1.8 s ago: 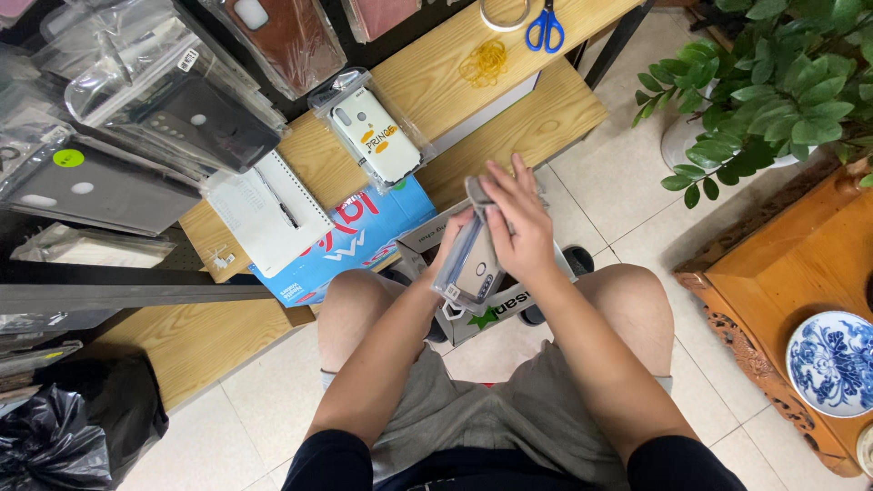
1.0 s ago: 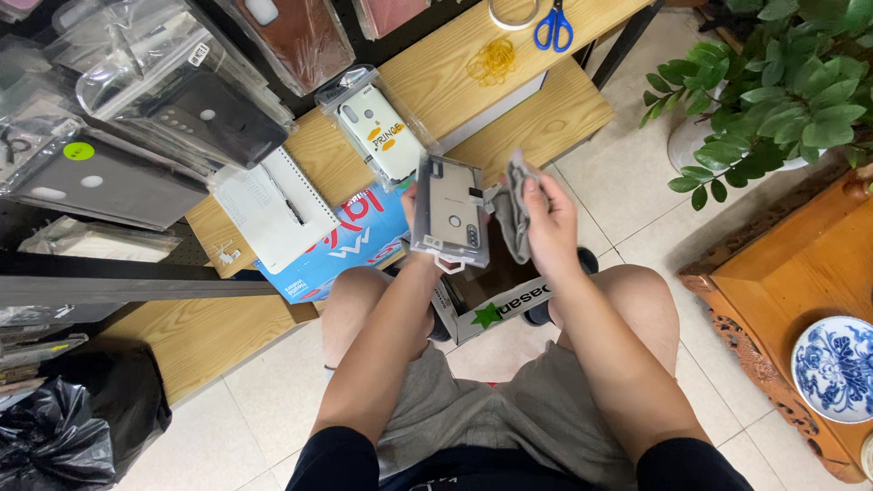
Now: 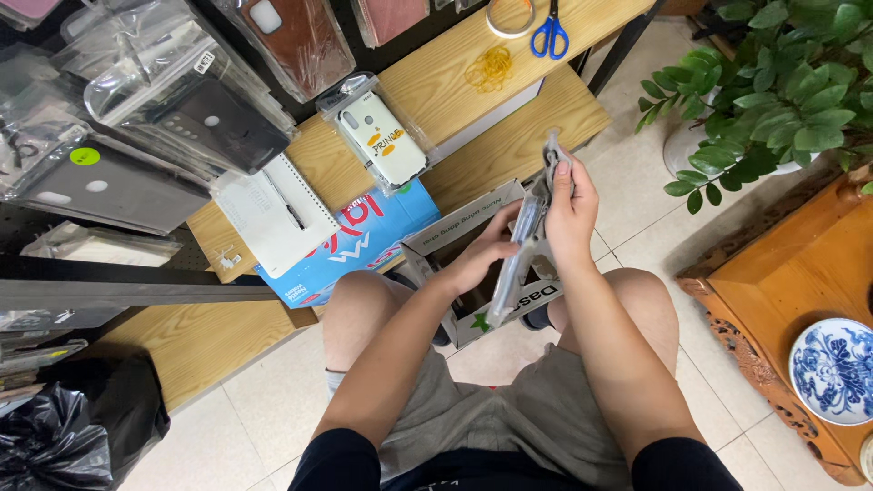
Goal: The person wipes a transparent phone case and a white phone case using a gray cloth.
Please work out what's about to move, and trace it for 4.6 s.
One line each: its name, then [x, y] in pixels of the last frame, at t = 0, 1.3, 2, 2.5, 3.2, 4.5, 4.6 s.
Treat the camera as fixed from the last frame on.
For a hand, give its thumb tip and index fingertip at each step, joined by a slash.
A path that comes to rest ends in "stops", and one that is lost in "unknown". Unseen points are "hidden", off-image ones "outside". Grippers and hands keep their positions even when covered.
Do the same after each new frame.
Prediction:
clear phone case in plastic retail packaging: [518, 252] [491, 205] [504, 218] [488, 202] [509, 221] [484, 203] [489, 193]
gray cloth: [548, 184] [510, 226] [539, 198] [512, 226] [531, 198] [533, 194] [543, 188]
left hand: [521, 243]/[531, 197] [502, 237]/[492, 180] [512, 257]/[512, 195] [498, 240]/[487, 184] [515, 259]/[515, 198] [494, 234]/[504, 175] [487, 237]/[466, 159]
right hand: [563, 165]/[555, 146] [504, 212]/[502, 205] [554, 169]/[545, 172] [509, 200]/[513, 197] [537, 171]/[534, 173] [503, 205]/[520, 188] [517, 199]/[532, 188]

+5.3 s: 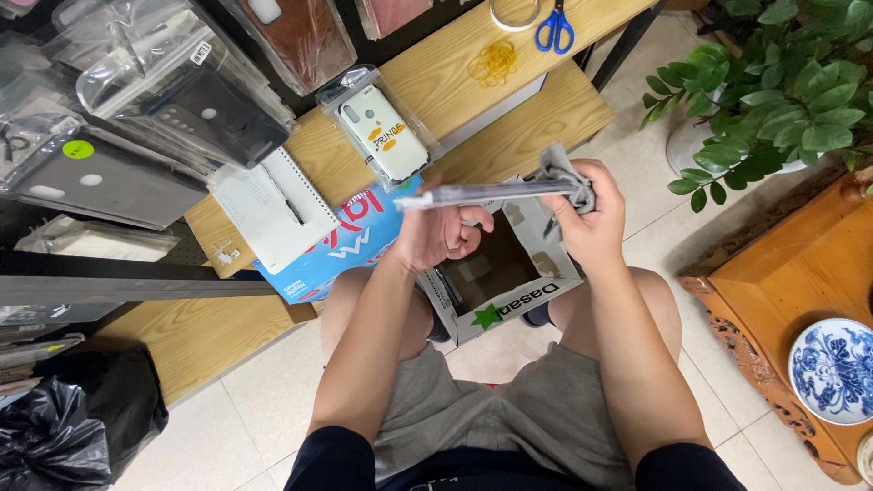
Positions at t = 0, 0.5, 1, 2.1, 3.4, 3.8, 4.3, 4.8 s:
clear phone case in plastic retail packaging: [491, 195] [502, 219] [490, 206] [493, 202] [490, 194] [512, 235] [460, 189] [469, 194]
gray cloth: [565, 183] [549, 194] [518, 210] [512, 232] [514, 232] [579, 171] [504, 228] [522, 211]
left hand: [428, 171]/[494, 196] [502, 202]/[508, 187] [488, 187]/[493, 213] [487, 182]/[475, 168] [476, 181]/[471, 176] [504, 218]/[499, 193] [459, 187]/[493, 190] [444, 172]/[474, 178]
right hand: [542, 193]/[564, 175] [534, 183]/[555, 168] [502, 198]/[511, 181] [503, 215]/[491, 208] [494, 225]/[489, 220] [581, 161]/[572, 167] [490, 209]/[489, 203] [514, 191]/[512, 189]

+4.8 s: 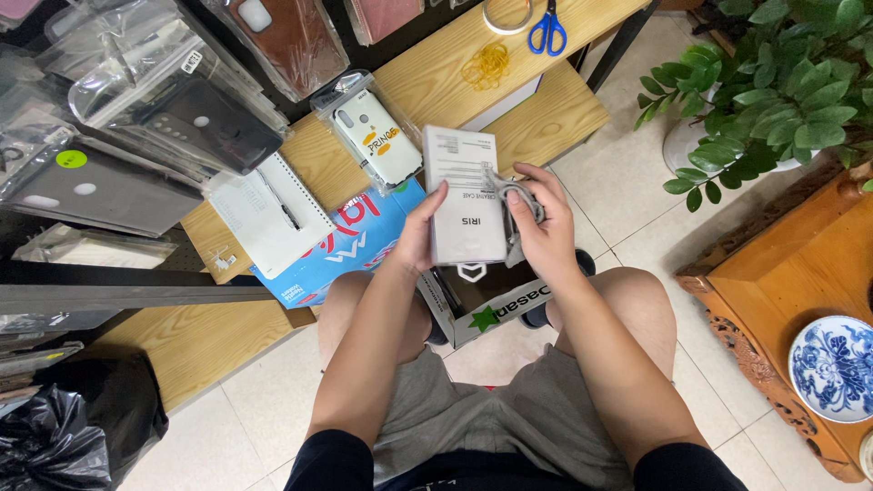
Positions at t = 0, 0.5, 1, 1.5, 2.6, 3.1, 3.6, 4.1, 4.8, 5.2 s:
clear phone case in plastic retail packaging: [464, 195] [455, 195] [453, 196] [479, 216] [486, 212] [490, 239] [498, 239] [479, 221] [473, 228] [472, 251]
gray cloth: [517, 211] [535, 201] [526, 210] [500, 234] [543, 200] [531, 214] [537, 185] [449, 251] [522, 214] [490, 205]
left hand: [438, 174]/[469, 179] [450, 168]/[436, 178] [446, 178]/[452, 195] [476, 189]/[475, 184] [489, 197]/[490, 195] [497, 202]/[497, 194] [497, 210]/[510, 212] [485, 218]/[508, 222] [460, 197]/[499, 223] [429, 225]/[459, 208]
right hand: [508, 192]/[506, 190] [556, 171]/[547, 173] [537, 182]/[529, 182] [483, 233]/[473, 220] [589, 174]/[567, 173] [518, 201]/[510, 195] [553, 184]/[538, 178] [450, 263]/[429, 236] [540, 197]/[543, 172] [468, 228]/[464, 195]

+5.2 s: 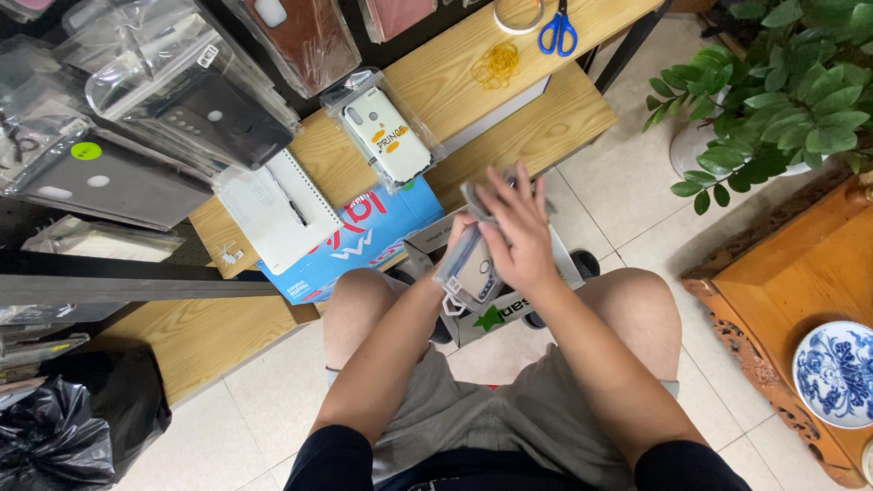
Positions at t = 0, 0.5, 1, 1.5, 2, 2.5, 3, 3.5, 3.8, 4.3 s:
clear phone case in plastic retail packaging: [482, 250] [518, 257] [484, 224] [487, 244] [451, 215] [378, 134] stops
gray cloth: [498, 205] [563, 172] [556, 176] [564, 192] [569, 182] [562, 184] [545, 191] [502, 248] [505, 219] [505, 224]
left hand: [437, 223]/[468, 207] [525, 277]/[530, 243] [500, 227]/[494, 187] [463, 231]/[478, 232] [432, 176]/[450, 177] [368, 155]/[362, 169] [367, 164]/[319, 166] [443, 183]/[487, 169] [470, 202]/[465, 187] [482, 204]/[479, 176]
right hand: [476, 228]/[472, 194] [570, 173]/[567, 160] [542, 197]/[587, 148] [600, 171]/[594, 173] [601, 154]/[596, 151] [586, 158]/[586, 159] [570, 174]/[567, 168] [522, 250]/[525, 230] [516, 214]/[533, 203] [519, 211]/[540, 204]

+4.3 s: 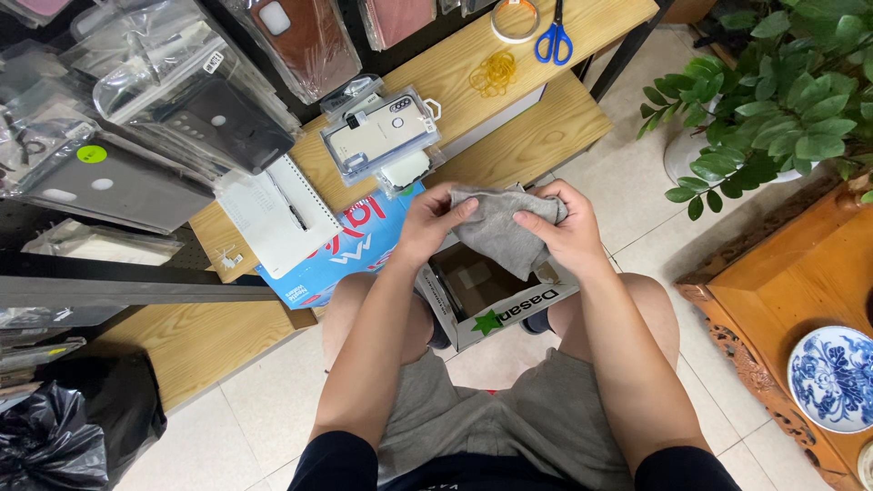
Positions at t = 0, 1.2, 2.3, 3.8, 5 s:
gray cloth: [502, 225] [450, 249] [505, 208] [483, 210] [522, 220]
left hand: [479, 205]/[476, 177] [471, 217]/[471, 219] [489, 199]/[492, 207] [457, 186]/[464, 180] [500, 229]/[491, 219]
right hand: [516, 211]/[536, 205] [482, 255]/[476, 193] [507, 218]/[496, 212] [521, 203]/[530, 196] [535, 191]/[538, 187]

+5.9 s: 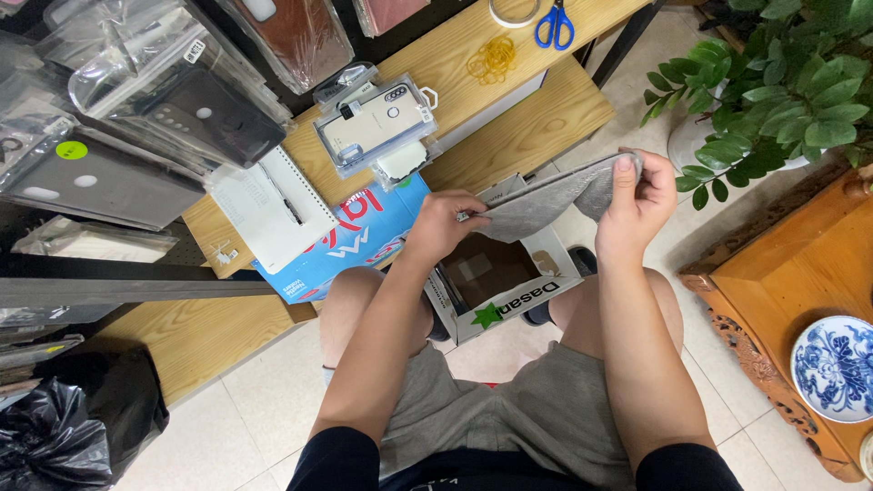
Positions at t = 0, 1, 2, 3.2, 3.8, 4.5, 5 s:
gray cloth: [552, 198] [579, 187] [488, 211] [479, 206] [473, 212] [485, 237] [531, 179]
left hand: [488, 217]/[488, 208] [476, 195]/[476, 185] [497, 195]/[491, 182] [427, 168]/[425, 154] [464, 182]/[452, 185] [451, 177]/[443, 168] [346, 155]/[340, 154]
right hand: [621, 156]/[623, 157] [690, 154]/[678, 164] [504, 195]/[508, 182] [492, 206]/[501, 204] [502, 227]/[503, 203] [473, 231]/[472, 224] [550, 156]/[540, 171]

